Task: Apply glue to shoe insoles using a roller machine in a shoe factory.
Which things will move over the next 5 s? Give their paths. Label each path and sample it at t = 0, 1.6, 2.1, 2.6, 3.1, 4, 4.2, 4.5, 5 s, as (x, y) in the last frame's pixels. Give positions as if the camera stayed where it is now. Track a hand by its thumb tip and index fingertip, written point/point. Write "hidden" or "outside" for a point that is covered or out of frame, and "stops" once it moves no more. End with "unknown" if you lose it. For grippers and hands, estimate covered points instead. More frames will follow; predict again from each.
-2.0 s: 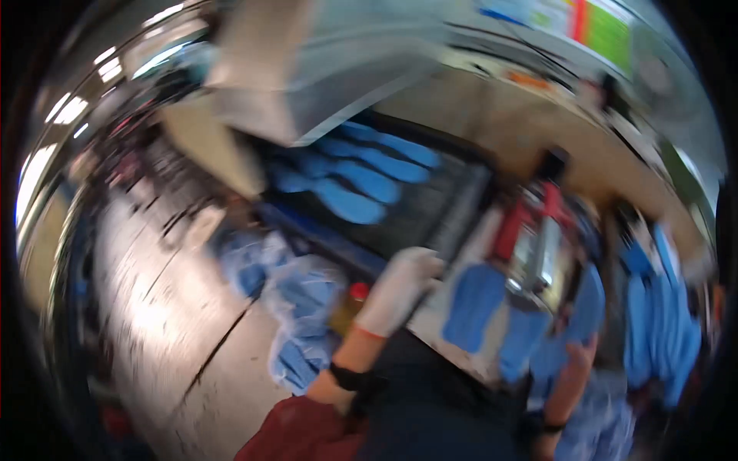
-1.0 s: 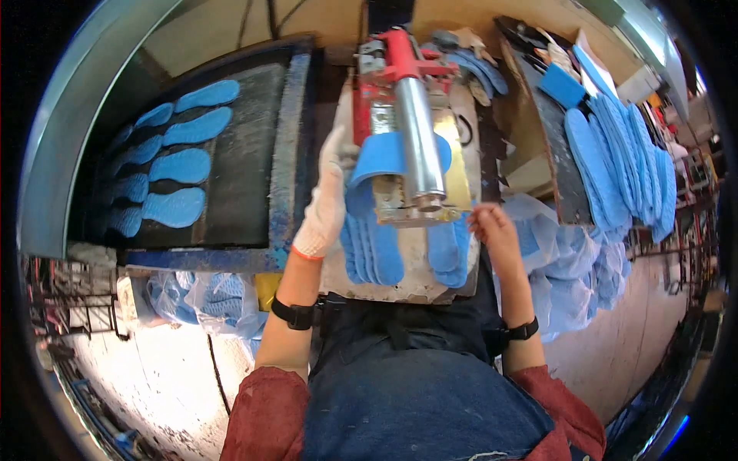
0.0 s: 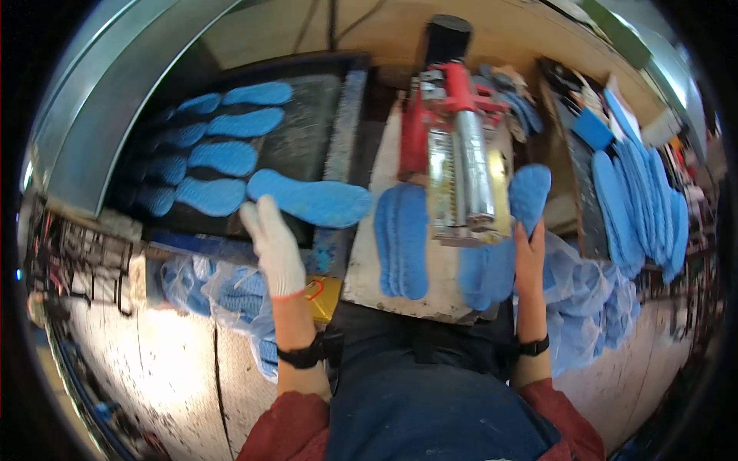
blue foam insole: (309, 198) (295, 195) stops
blue foam insole: (526, 213) (316, 157) (308, 162) (312, 152) stops
blue foam insole: (490, 274) (472, 279) (462, 238) (498, 170) (421, 181) (328, 113) (332, 120) (316, 114) (316, 114)
blue foam insole: (412, 242) (412, 242) (412, 242) (412, 242) (412, 242) (434, 262) (483, 256) (502, 160) (428, 158)
left hand: (280, 209)/(268, 196) (274, 151)/(293, 140) (262, 169)/(265, 149) (366, 141)/(379, 108) (366, 179)/(390, 162) (292, 99)/(301, 107) (292, 94)/(294, 102) (335, 93)/(356, 80) (372, 141)/(384, 135)
right hand: (517, 223)/(522, 204) (468, 241)/(471, 228) (448, 234)/(461, 214) (504, 188)/(500, 171) (505, 225)/(500, 214) (438, 247)/(447, 227) (491, 234)/(492, 219) (534, 180)/(516, 153) (513, 218)/(515, 208)

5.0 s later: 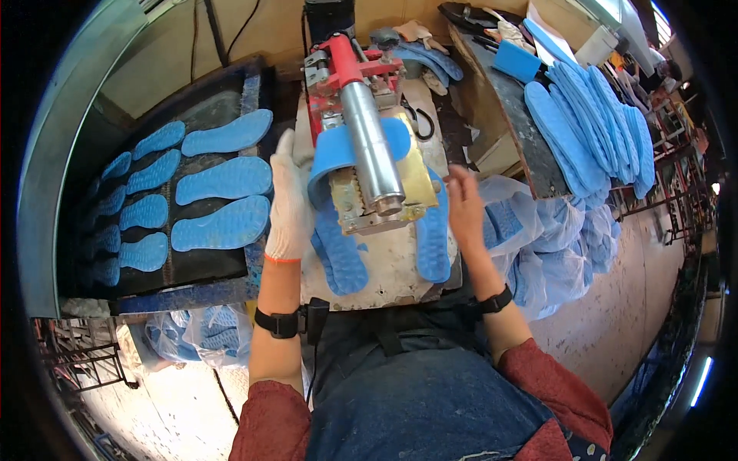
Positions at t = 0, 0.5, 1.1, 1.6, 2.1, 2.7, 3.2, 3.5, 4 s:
blue foam insole: (340, 148) (268, 192) (222, 108) (224, 102) stops
left hand: (275, 149)/(294, 136) (208, 180)/(234, 165) (210, 83)/(202, 83) (350, 222)/(327, 198) (333, 202)/(312, 185) (340, 216)/(323, 206) (343, 214)/(337, 216) (353, 214)/(329, 195) (349, 212)/(330, 192)
right hand: (459, 180)/(458, 169) (418, 225)/(417, 207) (415, 226)/(416, 209) (412, 212)/(412, 195) (408, 207)/(412, 187) (412, 212)/(415, 193) (413, 209)/(412, 191) (426, 211)/(431, 199) (426, 216)/(432, 209)

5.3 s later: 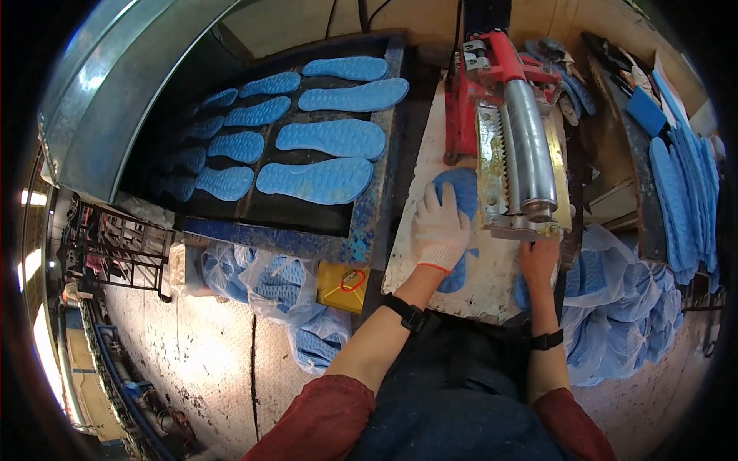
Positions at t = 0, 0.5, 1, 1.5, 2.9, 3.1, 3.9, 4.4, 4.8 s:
blue foam insole: (457, 225) (457, 225) (457, 225) (457, 225) (461, 216) (452, 144) (445, 171) (450, 120) (438, 127)
left hand: (458, 214)/(446, 187) (439, 92)/(431, 84) (441, 95)/(430, 99) (477, 207)/(456, 182) (448, 206)/(449, 190) (456, 153)/(455, 133) (439, 186)/(437, 166) (453, 134)/(452, 117) (444, 144)/(445, 126)
right hand: (527, 241)/(533, 238) (528, 235)/(536, 227) (530, 235)/(536, 226) (528, 237)/(534, 222) (526, 228)/(527, 222) (514, 226)/(518, 226) (520, 236)/(522, 229) stops

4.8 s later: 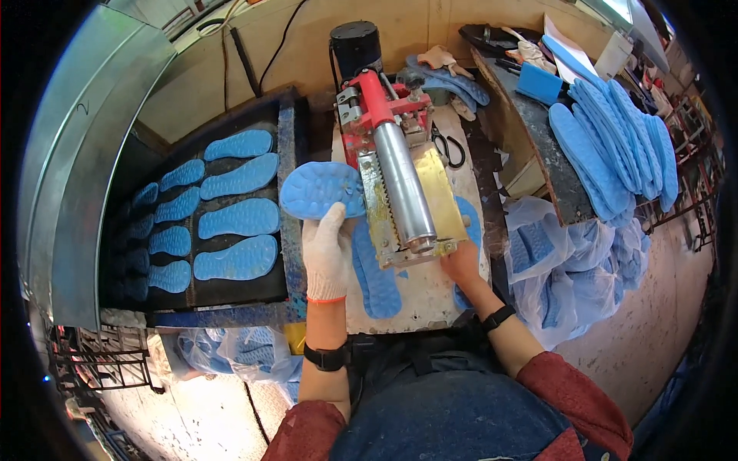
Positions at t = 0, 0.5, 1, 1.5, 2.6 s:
blue foam insole: (329, 191) (370, 217) (352, 244) (350, 245) (362, 196)
left hand: (337, 206)/(336, 186) (354, 208)/(365, 177) (351, 234)/(373, 205) (342, 237)/(348, 204) (353, 205)/(349, 200)

